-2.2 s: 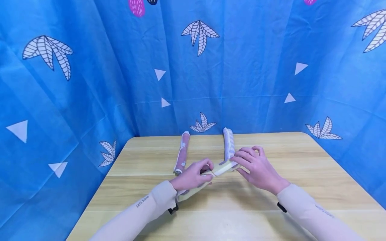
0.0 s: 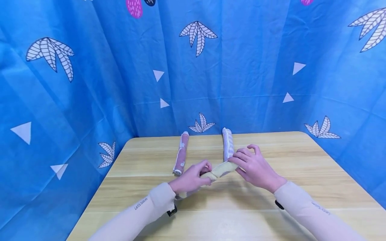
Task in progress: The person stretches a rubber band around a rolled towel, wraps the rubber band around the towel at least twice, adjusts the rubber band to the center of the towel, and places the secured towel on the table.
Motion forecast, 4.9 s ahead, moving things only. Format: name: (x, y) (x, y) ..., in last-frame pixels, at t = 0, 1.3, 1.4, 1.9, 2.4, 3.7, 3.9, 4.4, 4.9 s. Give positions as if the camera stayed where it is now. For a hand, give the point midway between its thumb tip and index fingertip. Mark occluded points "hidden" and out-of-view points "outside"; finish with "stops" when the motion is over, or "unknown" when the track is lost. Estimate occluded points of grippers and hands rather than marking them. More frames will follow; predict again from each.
right hand: (230, 165) (230, 167) (231, 167) (231, 165) (231, 163) (235, 162) (234, 162) (234, 161) (235, 159)

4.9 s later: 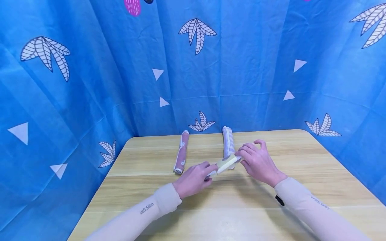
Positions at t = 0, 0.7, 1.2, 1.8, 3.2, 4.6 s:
yellow patterned rolled towel: (216, 170) (213, 169) (212, 171) (211, 171) (213, 175) (201, 159)
thin yellow rubber band: (217, 171) (212, 170) (212, 170) (212, 170) (213, 176) (201, 158)
left hand: (213, 175) (209, 172) (210, 172) (211, 170) (211, 178) (200, 157)
right hand: (236, 158) (236, 159) (233, 155) (229, 151) (231, 153) (236, 151)

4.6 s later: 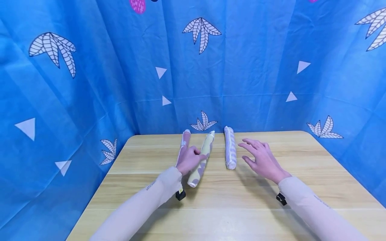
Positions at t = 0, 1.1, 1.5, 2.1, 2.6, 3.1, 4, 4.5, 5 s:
yellow patterned rolled towel: (203, 159) (201, 154) (202, 153) (202, 146) stops
white and lavender rolled towel: (230, 148) (230, 148) (230, 148) (230, 148) (234, 148) (234, 148) (232, 147) (230, 151) (224, 160)
left hand: (202, 156) (198, 150) (199, 148) (220, 144) (227, 143) (227, 145) (231, 142) (232, 145) (228, 157)
right hand: (239, 151) (244, 159) (248, 162) (252, 165) (257, 167) (257, 169) (253, 169) (252, 168) (251, 166)

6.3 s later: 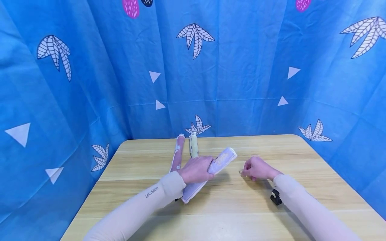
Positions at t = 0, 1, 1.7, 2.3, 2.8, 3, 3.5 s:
white and lavender rolled towel: (210, 173) (208, 174) (207, 175) (207, 178) (211, 175) (212, 174) (197, 176)
thin yellow rubber band: (242, 172) (240, 161) (235, 162) (225, 169) (220, 168) (220, 168) hidden
left hand: (212, 171) (208, 171) (208, 174) (208, 178) (217, 173) (218, 174) (207, 161)
right hand: (241, 175) (235, 161) (228, 160) (220, 169) (214, 169) (214, 168) (218, 169)

